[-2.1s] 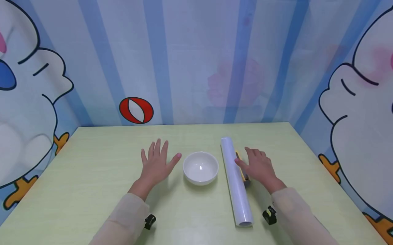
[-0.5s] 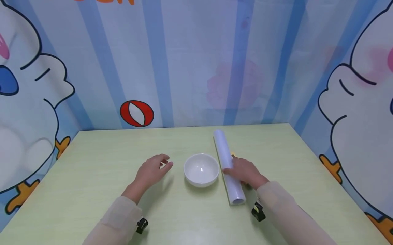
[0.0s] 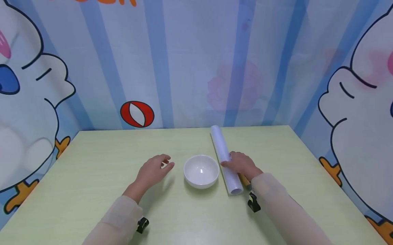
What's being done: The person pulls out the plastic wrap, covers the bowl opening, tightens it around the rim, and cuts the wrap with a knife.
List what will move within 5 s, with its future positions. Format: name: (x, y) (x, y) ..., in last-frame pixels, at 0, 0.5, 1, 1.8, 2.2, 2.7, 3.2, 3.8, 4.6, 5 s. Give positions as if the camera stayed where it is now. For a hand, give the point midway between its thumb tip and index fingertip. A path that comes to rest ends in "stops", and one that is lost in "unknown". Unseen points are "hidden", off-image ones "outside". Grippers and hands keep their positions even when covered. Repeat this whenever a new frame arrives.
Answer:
roll of plastic wrap: (225, 159) (217, 152) (205, 149) (201, 150) (202, 152) (200, 152) (198, 153) (195, 153) stops
left hand: (174, 158) (173, 159) (170, 158) (187, 142) (186, 144) (180, 148) (173, 151) (163, 152) (164, 142) (164, 138)
right hand: (224, 158) (217, 151) (208, 147) (209, 147) (220, 158) (220, 153) stops

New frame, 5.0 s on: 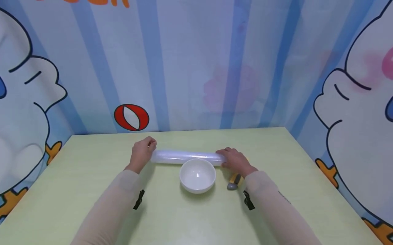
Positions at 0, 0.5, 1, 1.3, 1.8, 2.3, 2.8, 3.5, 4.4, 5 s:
roll of plastic wrap: (190, 157) (190, 157) (190, 157) (189, 158) (188, 158) (190, 158) (191, 158) (195, 157) (198, 156) (198, 157)
left hand: (159, 142) (159, 141) (159, 140) (159, 140) (168, 143) (168, 146) (168, 145) (172, 141) (174, 132) (173, 127)
right hand: (217, 156) (204, 152) (206, 151) (206, 149) (204, 146) (207, 153) (210, 150) (214, 141) (217, 133) (218, 129)

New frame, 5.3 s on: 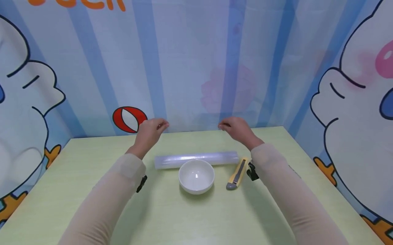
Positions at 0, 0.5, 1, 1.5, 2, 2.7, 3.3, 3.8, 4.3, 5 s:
left hand: (171, 126) (170, 121) (168, 126) (167, 142) (166, 166) (168, 191) (171, 187) (171, 184) (179, 179) (185, 181)
right hand: (216, 127) (216, 125) (218, 130) (221, 149) (222, 170) (221, 186) (217, 185) (215, 181) (213, 178) (207, 180)

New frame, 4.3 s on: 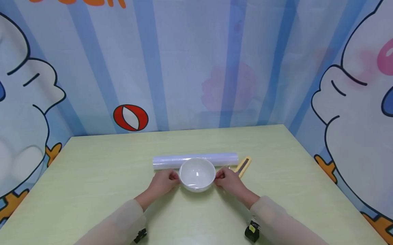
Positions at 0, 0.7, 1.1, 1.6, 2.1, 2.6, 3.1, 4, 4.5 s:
left hand: (180, 176) (187, 179) (195, 174) (192, 172) (194, 172) (188, 175) (192, 175) (188, 177) (183, 169)
right hand: (214, 176) (208, 178) (206, 180) (204, 179) (203, 179) (207, 179) (203, 181) (200, 183) (217, 168)

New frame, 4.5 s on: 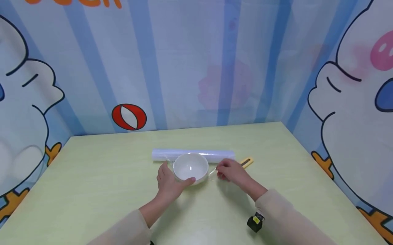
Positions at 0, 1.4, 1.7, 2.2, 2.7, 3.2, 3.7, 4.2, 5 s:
roll of plastic wrap: (193, 154) (193, 153) (196, 155) (200, 159) (206, 165) (211, 169) (212, 173) stops
white bowl: (191, 169) (183, 164) (184, 164) (185, 164) (186, 166) (189, 165) (190, 165) (190, 165) (187, 166)
left hand: (181, 166) (179, 160) (179, 158) (178, 158) (180, 161) (181, 159) (181, 159) (184, 162) (182, 164)
right hand: (215, 166) (215, 154) (218, 158) (221, 169) (221, 179) (220, 186) (218, 185) (216, 157) (212, 157)

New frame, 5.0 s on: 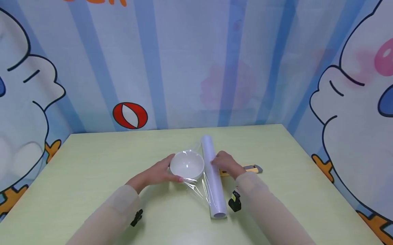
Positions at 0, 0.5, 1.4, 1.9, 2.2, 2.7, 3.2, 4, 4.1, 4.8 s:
roll of plastic wrap: (212, 176) (215, 177) (212, 178) (218, 179) (221, 180) (220, 180) (222, 181) (224, 182) stops
white bowl: (187, 166) (187, 167) (187, 167) (186, 168) (185, 169) (184, 169) (182, 170) stops
left hand: (183, 164) (183, 164) (182, 164) (181, 165) (180, 165) (180, 165) (178, 166) (177, 167) (177, 167) (173, 165)
right hand: (213, 158) (214, 160) (215, 161) (219, 162) (220, 165) (222, 166) (221, 168) (223, 172) (223, 172) (228, 166)

